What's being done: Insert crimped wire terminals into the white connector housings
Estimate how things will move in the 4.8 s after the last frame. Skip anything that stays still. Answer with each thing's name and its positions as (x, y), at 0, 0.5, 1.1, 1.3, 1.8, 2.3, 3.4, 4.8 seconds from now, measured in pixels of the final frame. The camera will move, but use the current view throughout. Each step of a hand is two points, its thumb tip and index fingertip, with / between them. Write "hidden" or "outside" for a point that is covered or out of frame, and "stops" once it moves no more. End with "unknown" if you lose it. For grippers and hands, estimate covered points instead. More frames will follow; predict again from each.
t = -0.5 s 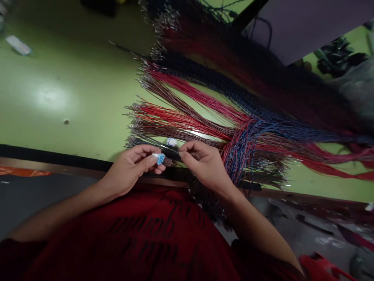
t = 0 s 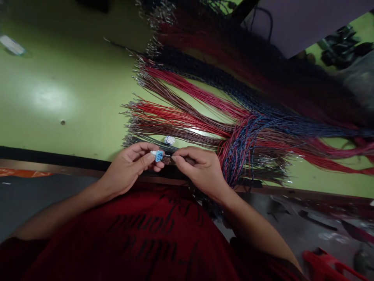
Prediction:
white and blue connector housing: (157, 156) (159, 158) (160, 157) (160, 159) (158, 162) (160, 164) (159, 152) (161, 152)
dark gray crimped wire: (170, 156) (169, 161) (166, 162) (166, 163) (165, 165) (166, 166) (180, 165) (182, 167)
brown crimped wire: hidden hidden hidden hidden hidden hidden (184, 130) (182, 140)
left hand: (158, 154)/(158, 150) (162, 158)/(159, 153) (163, 155)/(160, 151) (163, 157)/(160, 152) (160, 160)/(158, 156) (163, 163)/(160, 158) (165, 148)/(149, 125) (162, 152)/(162, 141)
right hand: (175, 155)/(171, 161) (176, 162)/(170, 167) (171, 162)/(167, 169) (170, 162)/(166, 168) (169, 166)/(166, 170) (168, 168)/(165, 174) (186, 133)/(184, 136) (188, 142)/(186, 147)

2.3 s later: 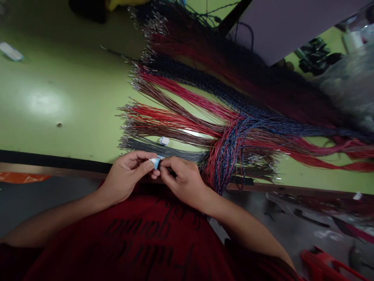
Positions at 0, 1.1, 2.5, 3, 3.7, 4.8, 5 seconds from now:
white and blue connector housing: (155, 162) (154, 151) (156, 151) (154, 146) (153, 147) (155, 150) (156, 150)
dark gray crimped wire: (161, 165) (175, 163) (176, 165) hidden hidden hidden hidden
brown crimped wire: hidden (177, 130) (176, 139) (165, 147) (160, 152) stops
left hand: (157, 161)/(155, 157) (159, 147)/(144, 127) (157, 151)/(157, 141) (156, 145)/(155, 141) (155, 146)/(153, 143) (158, 150)/(155, 147) (159, 151)/(156, 147)
right hand: (162, 167)/(160, 173) (179, 133)/(177, 136) (181, 141)/(180, 146) (170, 148)/(166, 152) (165, 151)/(161, 157) (163, 153)/(162, 160) (162, 152)/(163, 161)

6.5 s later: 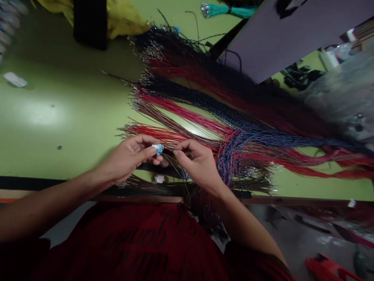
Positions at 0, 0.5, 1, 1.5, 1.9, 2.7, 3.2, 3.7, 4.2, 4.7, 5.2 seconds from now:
white and blue connector housing: (158, 149) (155, 147) (156, 148) (155, 150) (157, 153) (157, 152) (154, 146) (152, 144) (152, 143) (151, 148) (154, 145)
reddish-brown crimped wire: (171, 150) (165, 150) (162, 151) (160, 152) (160, 155) (160, 153) (167, 154) (165, 154) (164, 154) hidden hidden
reddish-brown crimped wire: hidden hidden hidden hidden hidden hidden (184, 126) (191, 126) (195, 123) (148, 162) (165, 145)
left hand: (163, 149)/(158, 145) (158, 147)/(156, 142) (159, 148)/(156, 143) (161, 149)/(158, 148) (163, 153)/(160, 150) (162, 150)/(158, 149) (160, 143)/(155, 141) (158, 143)/(153, 140) (157, 142)/(152, 140) (159, 148)/(156, 143) (157, 145)/(156, 142)
right hand: (173, 150)/(173, 153) (171, 150)/(167, 153) (166, 151)/(163, 155) (162, 153)/(159, 160) (163, 157)/(160, 163) (162, 154)/(160, 160) (191, 126)/(187, 129) (195, 127)/(191, 129) (199, 125)/(197, 128) (159, 151)/(158, 153) (168, 144)/(165, 148)

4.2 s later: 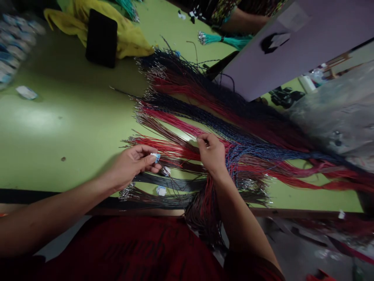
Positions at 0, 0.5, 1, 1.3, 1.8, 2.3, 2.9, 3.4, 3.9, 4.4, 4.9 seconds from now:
reddish-brown crimped wire: (195, 137) (154, 177) (168, 159) (167, 161) (165, 161) (163, 163) (164, 160) (170, 164) (170, 165) (168, 167) (167, 166)
pinkish-red crimped wire: hidden hidden hidden hidden hidden hidden hidden (187, 128) (224, 119) (168, 152) (165, 154)
left hand: (162, 157)/(155, 153) (164, 162)/(160, 157) (161, 159)/(159, 155) (162, 160)/(159, 155) (163, 159)/(159, 155) (163, 163)/(160, 156) (165, 162)/(163, 156) (164, 152)/(159, 148) (163, 152)/(160, 149) stops
right hand: (199, 139)/(197, 141) (165, 166)/(163, 168) (171, 158)/(168, 161) (172, 162)/(169, 165) (170, 162)/(167, 165) (166, 163)/(163, 168) (166, 161)/(163, 165) (192, 127)/(187, 129) (219, 131)/(222, 130) (172, 151)/(169, 153) (170, 154)/(165, 156)

